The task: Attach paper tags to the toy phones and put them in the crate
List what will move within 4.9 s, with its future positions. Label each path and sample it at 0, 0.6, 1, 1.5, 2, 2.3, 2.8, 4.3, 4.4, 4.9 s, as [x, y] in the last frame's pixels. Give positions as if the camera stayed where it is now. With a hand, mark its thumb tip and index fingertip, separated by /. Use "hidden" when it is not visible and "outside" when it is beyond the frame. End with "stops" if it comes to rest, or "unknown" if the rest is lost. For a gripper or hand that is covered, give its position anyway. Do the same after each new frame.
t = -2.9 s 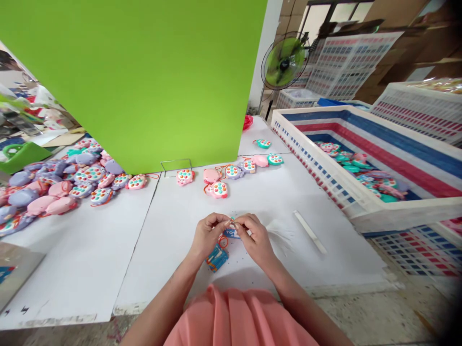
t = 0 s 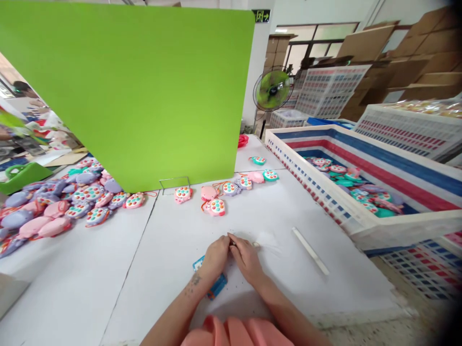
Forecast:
blue paper tag: hidden hidden hidden [203, 262] [211, 250] [217, 249] [220, 249] [235, 255] stops
left hand: [228, 244]/[232, 244] [212, 241]/[210, 247] [202, 265]/[200, 256] [202, 266]/[206, 253] [212, 241]/[212, 239] [217, 242]/[217, 240] [220, 245]/[221, 242] [208, 216]/[210, 216] [207, 213]/[208, 213] [207, 216]/[209, 217]
right hand: [233, 246]/[227, 235] [245, 232]/[244, 233] [244, 235]/[243, 232] [236, 240]/[233, 238] [225, 252]/[225, 255] [227, 250]/[227, 256] [230, 251]/[229, 257] [233, 245]/[233, 250] stops

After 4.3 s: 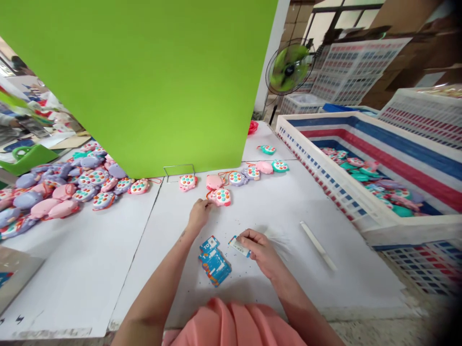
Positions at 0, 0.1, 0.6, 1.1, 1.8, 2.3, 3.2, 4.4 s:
pink toy phone: [221, 197] [220, 197] [220, 197] [220, 199] [244, 224] [249, 229] [243, 225] [237, 237]
blue paper tag: [241, 247] [242, 246] [243, 245] [241, 248] [247, 241] [244, 240] hidden [233, 238]
left hand: [213, 206]/[215, 205] [211, 202]/[213, 202] [211, 205]/[213, 206] [212, 206]/[213, 210] [239, 215]/[238, 220] [243, 227]/[247, 229] [255, 255]/[259, 255] [231, 230]/[230, 228]
right hand: [239, 238]/[239, 242] [240, 237]/[240, 242] [241, 236]/[241, 241] [239, 239]/[240, 244] [244, 232]/[246, 236] [244, 229]/[247, 236] [243, 228]/[243, 229] [237, 231]/[234, 232]

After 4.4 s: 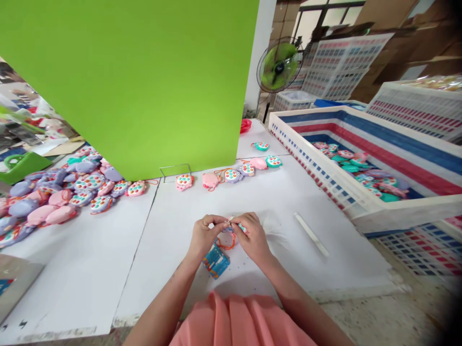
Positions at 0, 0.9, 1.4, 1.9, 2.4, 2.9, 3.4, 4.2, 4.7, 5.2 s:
blue paper tag: [230, 231] [240, 233] [242, 213] hidden hidden hidden hidden hidden hidden hidden
blue paper tag: hidden hidden hidden hidden hidden hidden hidden [207, 242] [208, 239] [213, 230]
left hand: [227, 223]/[226, 222] [231, 227]/[229, 226] [224, 222]/[225, 218] [245, 252]/[243, 231] [233, 234]/[240, 232] [229, 232]/[233, 233] [226, 231]/[232, 231] [208, 217]/[209, 220] [204, 245]/[215, 232] [215, 226]/[214, 222]
right hand: [233, 224]/[230, 225] [236, 229]/[233, 230] [252, 205]/[250, 207] [382, 145]/[400, 137] [238, 221]/[231, 216] [232, 231]/[227, 221] [231, 232]/[226, 221] [241, 220]/[237, 218] [248, 217]/[248, 214] [231, 230]/[230, 231]

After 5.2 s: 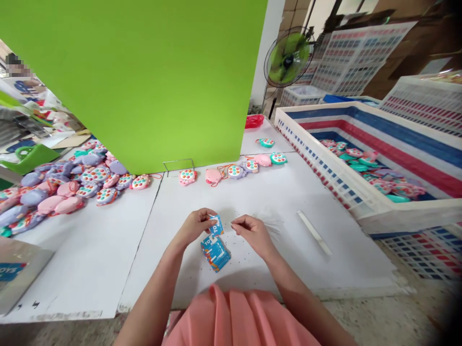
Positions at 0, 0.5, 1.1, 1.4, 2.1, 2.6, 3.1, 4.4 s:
blue paper tag: [215, 225] [223, 225] [226, 221] [226, 222] [227, 221] [229, 218] [231, 216] [230, 224]
left hand: [217, 221]/[216, 217] [226, 220]/[224, 216] [226, 218]/[224, 215] [223, 218]/[222, 214] [223, 219]/[223, 215] [230, 217]/[227, 214] [229, 220]/[230, 217] [225, 218]/[227, 222]
right hand: [232, 226]/[232, 226] [234, 228]/[231, 233] [232, 230]/[230, 235] [238, 224]/[236, 228] [235, 228]/[232, 234] [234, 228]/[233, 232] [234, 222]/[233, 224] [229, 229]/[226, 219]

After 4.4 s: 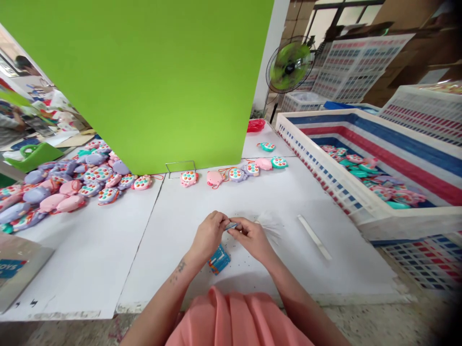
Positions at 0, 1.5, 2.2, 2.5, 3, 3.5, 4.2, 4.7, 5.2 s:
pink toy phone: [188, 178] [246, 224] [245, 231] [243, 233] [249, 235] [254, 232] [232, 220] [236, 231] [236, 237]
blue paper tag: [231, 226] [258, 199] [259, 200] [257, 200] [257, 201] [258, 197] [249, 229] [246, 235] [237, 231]
left hand: [227, 220]/[228, 224] [252, 240]/[252, 223] [235, 232]/[236, 233] [232, 236]/[237, 237] [239, 238]/[238, 240] [243, 241]/[248, 248] [232, 214]/[235, 219] [237, 226]/[245, 225] [238, 216]/[241, 215]
right hand: [230, 231]/[227, 221] [258, 202]/[255, 202] [259, 202]/[258, 202] [257, 203]/[256, 203] [259, 203]/[258, 204] [260, 199]/[258, 200] [250, 225]/[252, 232] [242, 228]/[245, 236] [240, 222]/[236, 226]

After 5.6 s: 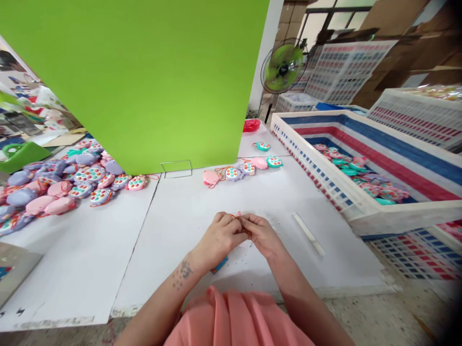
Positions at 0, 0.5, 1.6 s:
pink toy phone: [238, 217] hidden [227, 232]
left hand: [243, 236]/[251, 237] [244, 242]/[250, 242] [223, 216]/[223, 218]
right hand: [240, 219]/[237, 222] [239, 219]/[236, 221] [232, 218]/[228, 220]

